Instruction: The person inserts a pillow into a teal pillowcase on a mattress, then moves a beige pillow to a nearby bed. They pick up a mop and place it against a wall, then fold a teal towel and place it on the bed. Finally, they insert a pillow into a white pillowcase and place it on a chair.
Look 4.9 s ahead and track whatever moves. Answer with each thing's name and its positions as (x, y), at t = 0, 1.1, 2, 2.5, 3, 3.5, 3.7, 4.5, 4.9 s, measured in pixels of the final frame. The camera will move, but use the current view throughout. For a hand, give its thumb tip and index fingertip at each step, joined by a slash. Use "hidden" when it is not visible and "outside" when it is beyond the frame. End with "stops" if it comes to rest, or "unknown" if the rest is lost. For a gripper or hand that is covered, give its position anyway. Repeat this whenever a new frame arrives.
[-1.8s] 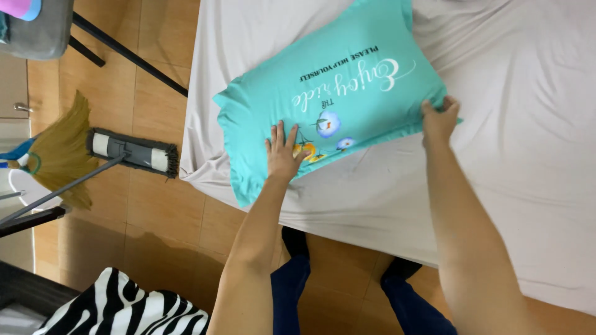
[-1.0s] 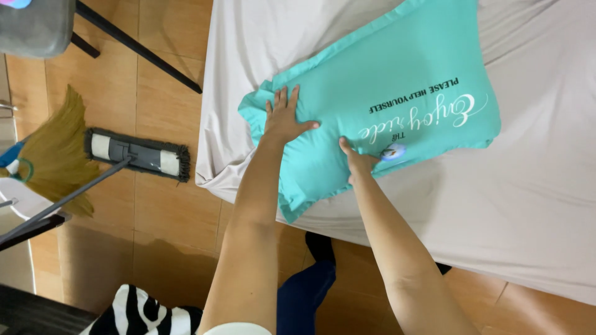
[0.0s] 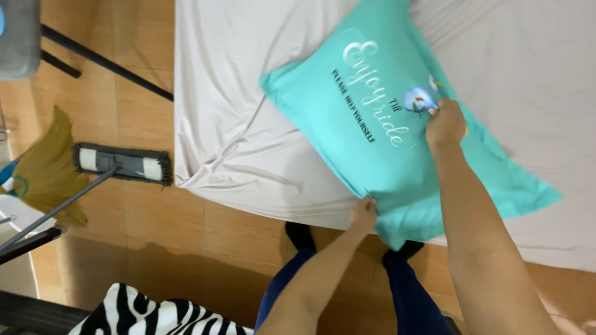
teal printed pillow: (391, 126) (386, 107) (401, 141) (469, 204) outside outside outside outside outside
left hand: (374, 200)/(373, 203) (387, 126)/(387, 123) (382, 174)/(387, 158) (484, 301)/(487, 298) outside outside outside outside outside
right hand: (434, 109)/(440, 105) (398, 152)/(397, 170) (404, 164)/(392, 174) (486, 260)/(464, 275) outside outside outside outside outside

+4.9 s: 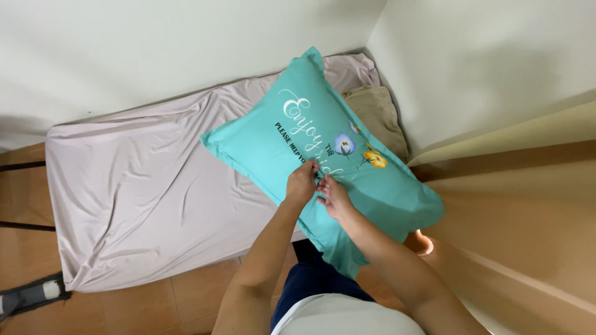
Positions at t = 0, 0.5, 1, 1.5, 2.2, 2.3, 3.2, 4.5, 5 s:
teal printed pillow: (323, 163) (324, 156) (319, 146) (309, 118) (298, 107) stops
folded beige blanket: (377, 116) (377, 116) (377, 116) (377, 116) (377, 116) (377, 116) (380, 116) (247, 141) (180, 203)
left hand: (314, 168)/(315, 167) (321, 153)/(312, 167) (327, 145)/(325, 150) (321, 123)/(319, 127) (364, 123)/(363, 122) (365, 124)/(360, 123) (384, 119)/(373, 117) (217, 172)/(227, 160) (148, 257)/(164, 233)
right hand: (326, 174)/(323, 183) (325, 166)/(315, 169) (331, 154)/(324, 158) (345, 144)/(342, 149) (388, 126)/(389, 125) (388, 120)/(391, 118) (401, 118)/(399, 123) (261, 145)/(266, 126) (180, 200)/(178, 183)

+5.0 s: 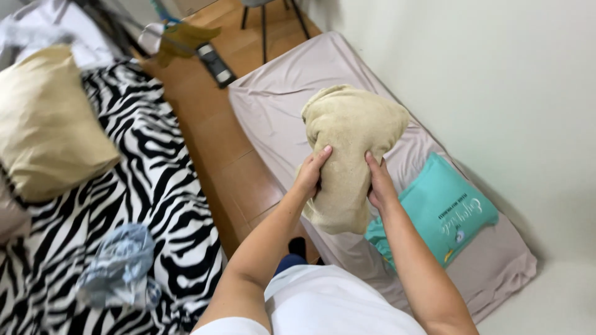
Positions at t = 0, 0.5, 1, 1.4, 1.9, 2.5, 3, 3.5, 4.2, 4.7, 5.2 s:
folded beige blanket: (347, 151) (264, 151) (200, 177) (154, 189) (143, 200) (137, 198) (138, 184) stops
left hand: (328, 148)/(334, 150) (238, 160)/(244, 152) (169, 189)/(175, 182) (113, 200)/(122, 195) (116, 205)/(94, 209) (166, 187)/(157, 181) (292, 173)/(292, 169) (395, 205)/(394, 204) (421, 225)/(416, 218) (404, 223)/(398, 207) (417, 215)/(403, 208)
right hand: (368, 153)/(369, 146) (282, 152)/(284, 147) (199, 185)/(212, 163) (137, 193)/(153, 169) (149, 203)/(148, 192) (195, 193)/(191, 190) (296, 179)/(294, 178) (397, 224)/(396, 221) (433, 268)/(432, 268) (443, 258)/(443, 262) (450, 256)/(436, 262)

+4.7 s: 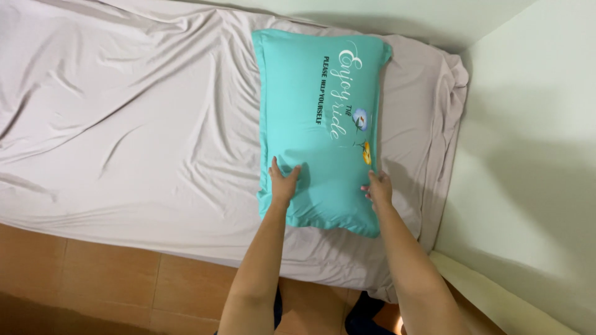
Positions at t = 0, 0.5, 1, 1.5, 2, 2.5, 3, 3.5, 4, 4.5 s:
teal printed pillow: (321, 130) (331, 129) (376, 130) (427, 119) (427, 119) (427, 119) (427, 119) (427, 119) hidden hidden
left hand: (297, 171)/(272, 159) (299, 151)/(282, 151) (345, 144)/(341, 145) (412, 179)/(417, 176) (335, 255)/(341, 243) outside unknown
right hand: (370, 171)/(375, 170) (376, 160)/(369, 174) (421, 173)/(413, 173) (468, 159)/(465, 161) (392, 247)/(405, 225) outside outside outside outside outside

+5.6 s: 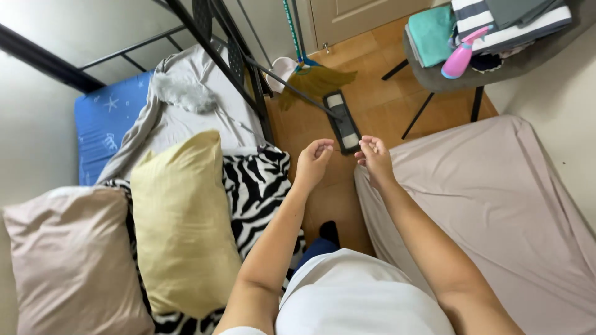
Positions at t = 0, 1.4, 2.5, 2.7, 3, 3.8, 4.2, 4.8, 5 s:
flat mop with gray handle: (341, 121) (303, 101) (362, 75) (379, 56) (405, 21) outside outside outside outside
left hand: (331, 147)/(332, 144) (270, 55)/(264, 60) (356, 28)/(354, 30) (371, 4)/(372, 1) outside outside outside outside outside
right hand: (363, 145)/(363, 142) (295, 49)/(293, 49) (345, 19)/(348, 19) outside outside outside outside outside outside

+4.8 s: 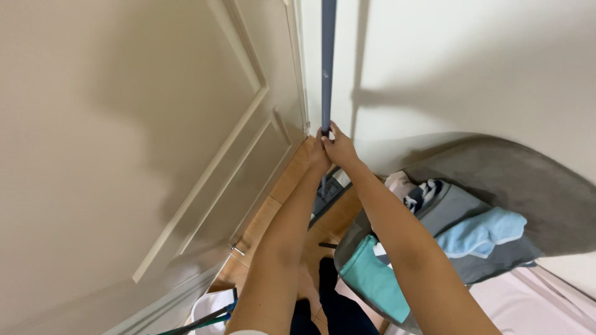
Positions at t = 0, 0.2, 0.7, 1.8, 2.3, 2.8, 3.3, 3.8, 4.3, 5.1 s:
flat mop with gray handle: (326, 130) (317, 126) (322, 175) (322, 175) (322, 175) (322, 175) (322, 175) (322, 175) hidden hidden
teal pillowcase: (372, 279) (372, 279) (372, 279) (372, 279) (384, 291) (401, 309) outside outside outside outside
left hand: (332, 142)/(322, 126) (329, 147)/(320, 127) (386, 229)/(389, 219) outside (387, 329)/(390, 326) outside/(415, 323) outside outside outside outside
right hand: (324, 135)/(334, 118) (332, 147)/(332, 140) (399, 242)/(397, 231) (400, 331)/(404, 324) (407, 321)/(406, 321) (422, 323)/(417, 315) outside outside outside outside

